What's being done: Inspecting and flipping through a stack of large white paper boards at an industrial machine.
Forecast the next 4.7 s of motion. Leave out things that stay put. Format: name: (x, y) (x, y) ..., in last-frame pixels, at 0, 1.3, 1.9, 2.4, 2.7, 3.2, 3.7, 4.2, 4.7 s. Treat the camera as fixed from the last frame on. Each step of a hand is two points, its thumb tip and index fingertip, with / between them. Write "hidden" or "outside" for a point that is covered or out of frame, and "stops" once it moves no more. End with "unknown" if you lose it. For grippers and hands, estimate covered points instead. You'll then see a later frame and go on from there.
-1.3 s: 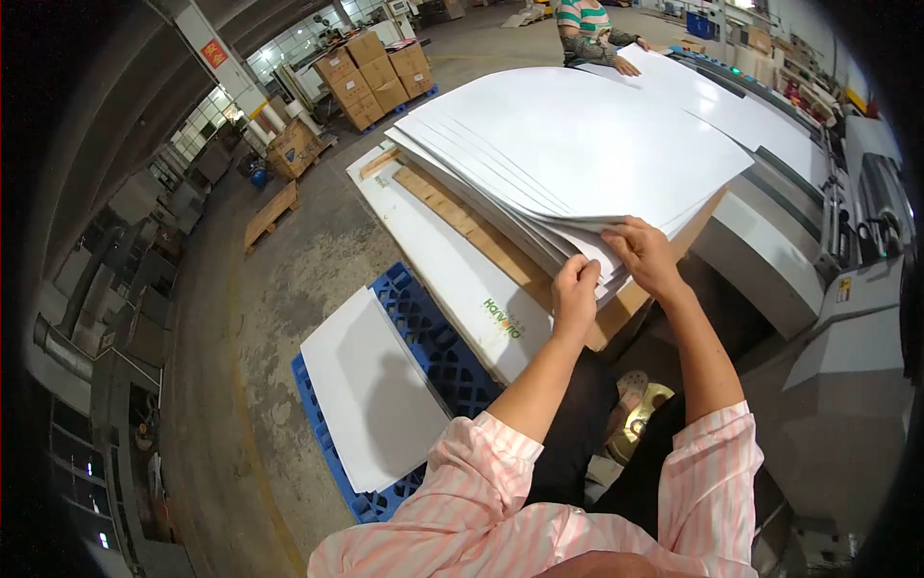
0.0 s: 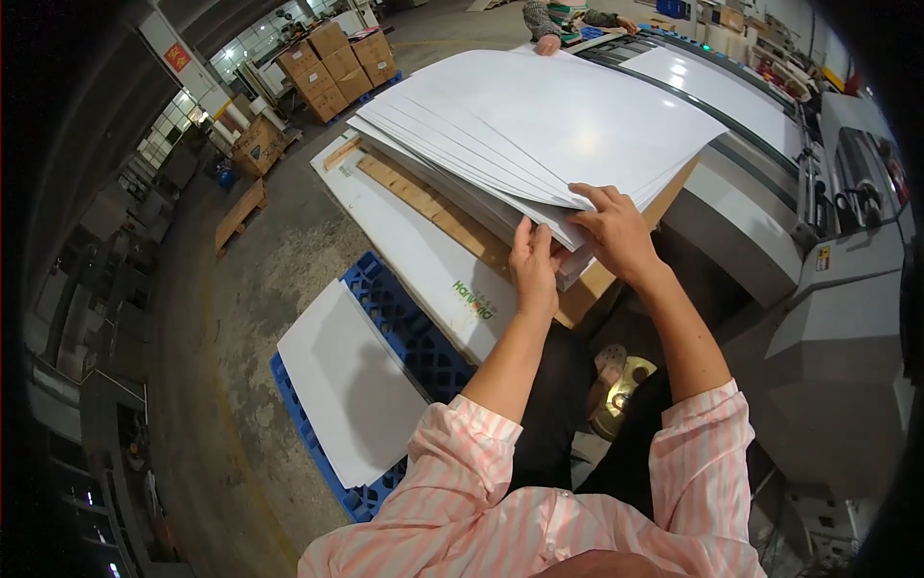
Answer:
bunch of large white paper boards: (546, 130) (555, 109) (543, 120) (543, 126) (545, 119) (560, 104) (537, 123) stops
right hand: (591, 228)/(573, 215) (587, 176)/(583, 183) (585, 225)/(564, 207) (568, 227)/(572, 222) (577, 204)/(585, 198) (617, 152)/(598, 169) (580, 223)/(565, 211) (577, 228)/(572, 217) (574, 206)/(581, 191)

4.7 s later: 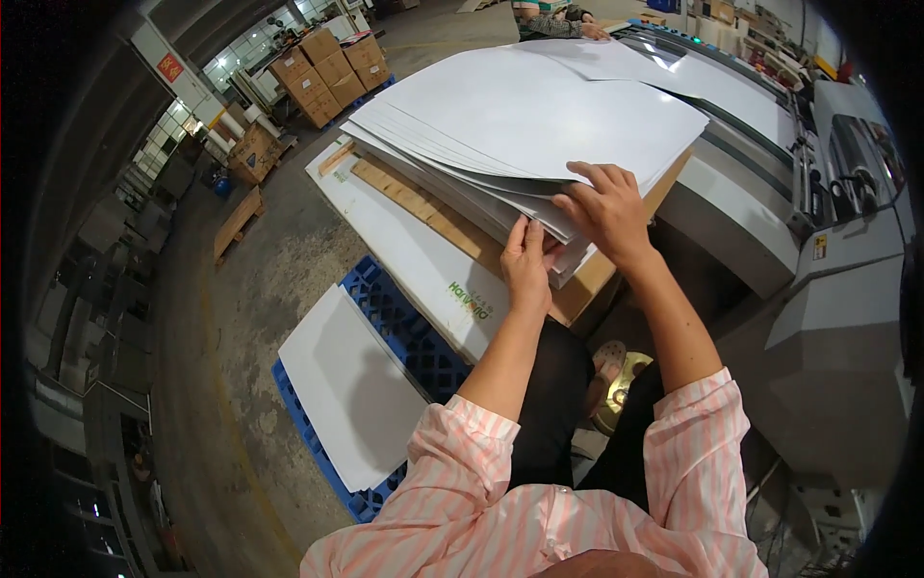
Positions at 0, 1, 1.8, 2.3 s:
bunch of large white paper boards: (531, 121) (533, 122) (543, 97) (536, 121)
left hand: (535, 222)/(536, 211) (548, 232)/(555, 237) (552, 238)/(556, 227) (523, 227)/(515, 216)
right hand: (566, 203)/(572, 188) (567, 238)/(554, 211) (602, 156)/(584, 169) (572, 228)/(559, 210)

